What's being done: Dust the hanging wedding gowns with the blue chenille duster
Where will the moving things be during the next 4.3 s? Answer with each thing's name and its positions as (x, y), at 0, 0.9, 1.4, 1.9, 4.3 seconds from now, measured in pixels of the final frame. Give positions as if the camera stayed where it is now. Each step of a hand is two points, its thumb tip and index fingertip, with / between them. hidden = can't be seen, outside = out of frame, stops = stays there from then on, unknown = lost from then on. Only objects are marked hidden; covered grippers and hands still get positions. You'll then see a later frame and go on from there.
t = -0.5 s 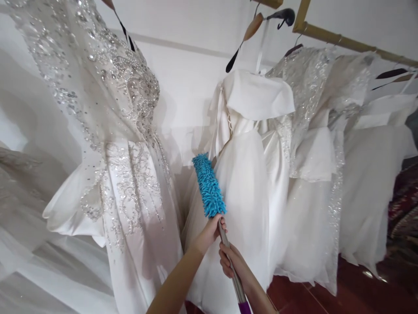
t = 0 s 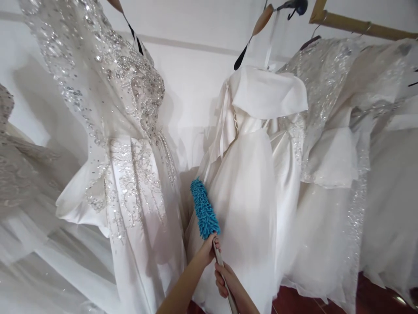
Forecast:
blue chenille duster with metal handle: (208, 222) (213, 196) (206, 226) (202, 216) (314, 200)
left hand: (218, 230)/(216, 238) (226, 210)/(222, 218) (216, 233)/(214, 242) unknown
right hand: (213, 260)/(216, 267) (221, 242)/(220, 250) (212, 263)/(214, 274) (209, 259)/(210, 269) (347, 260)/(329, 262)

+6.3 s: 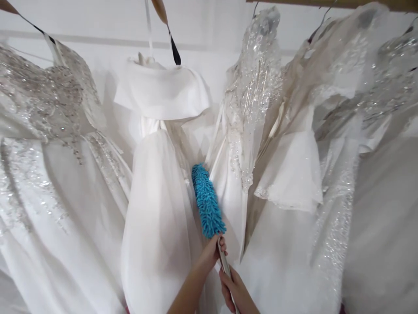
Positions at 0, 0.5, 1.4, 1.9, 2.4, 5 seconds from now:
blue chenille duster with metal handle: (211, 217) (205, 201) (210, 204) (214, 206) (209, 224) (289, 200)
left hand: (224, 230)/(221, 240) (219, 218)/(216, 226) (224, 224)/(221, 231) (226, 220)/(223, 230) unknown
right hand: (218, 267)/(219, 275) (213, 254)/(213, 261) (215, 258)/(216, 266) (219, 253)/(219, 261) (213, 272)/(214, 285) (309, 259)/(300, 266)

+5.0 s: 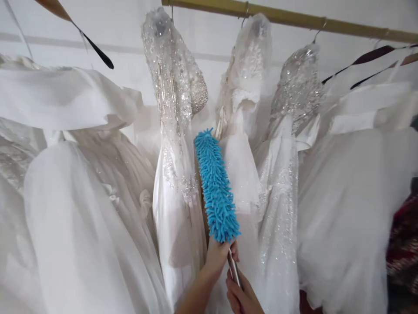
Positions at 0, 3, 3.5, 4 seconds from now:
blue chenille duster with metal handle: (219, 209) (209, 202) (211, 216) (216, 192)
left hand: (236, 234)/(232, 246) (221, 215)/(218, 224) (224, 227)/(220, 236) (229, 210)/(227, 217)
right hand: (226, 275)/(225, 282) (216, 248)/(217, 257) (217, 259)/(217, 269) (222, 244)/(223, 251)

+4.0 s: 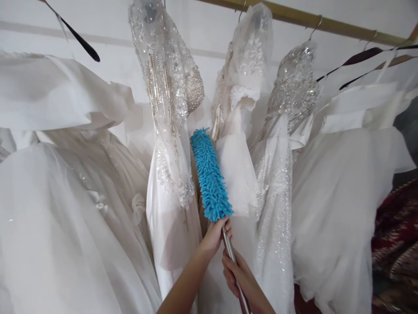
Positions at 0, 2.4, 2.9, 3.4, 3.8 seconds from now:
blue chenille duster with metal handle: (214, 196) (293, 207) (276, 189) (268, 204) (278, 189)
left hand: (230, 215)/(227, 223) (319, 231)/(310, 247) (297, 202)/(290, 210) (284, 214)/(282, 222) (300, 203)/(293, 212)

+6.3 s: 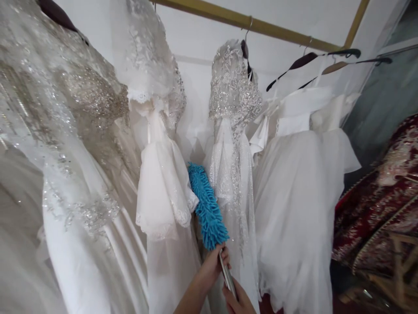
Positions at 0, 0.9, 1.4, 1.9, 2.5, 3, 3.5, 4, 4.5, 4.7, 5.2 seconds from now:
blue chenille duster with metal handle: (212, 225) (214, 221) (212, 218) (240, 211) (260, 200) (258, 211) (260, 206) (254, 208) (255, 218) (257, 201) (255, 212)
left hand: (226, 241)/(222, 251) (228, 236)/(225, 245) (226, 237)/(220, 247) (254, 240)/(247, 253) (273, 215)/(268, 223) (269, 225)/(266, 231) (273, 221)/(270, 227) (267, 223)/(263, 229) (267, 232)/(264, 238) (270, 217)/(266, 223) (267, 227)/(264, 233)

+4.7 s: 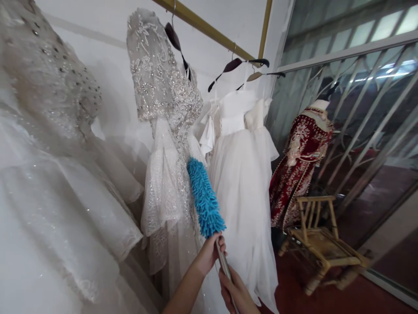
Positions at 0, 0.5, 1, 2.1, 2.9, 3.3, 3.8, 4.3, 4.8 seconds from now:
blue chenille duster with metal handle: (208, 215) (208, 227) (210, 241) (208, 234) (206, 205) (208, 223) (214, 241) (253, 221) (274, 184)
left hand: (223, 231)/(220, 238) (222, 242)/(219, 249) (223, 256)/(221, 263) (221, 249)/(219, 256) (220, 223)/(217, 229) (221, 236)/(217, 244) (228, 257)/(224, 265) (273, 238)/(268, 247) (300, 197)/(294, 205)
right hand: (218, 269)/(217, 275) (216, 280)/(217, 286) (218, 293)/(218, 296) (216, 287)/(219, 298) (215, 258)/(217, 266) (215, 272)/(217, 280) (223, 295)/(220, 301) (283, 275)/(267, 272) (309, 226)/(306, 231)

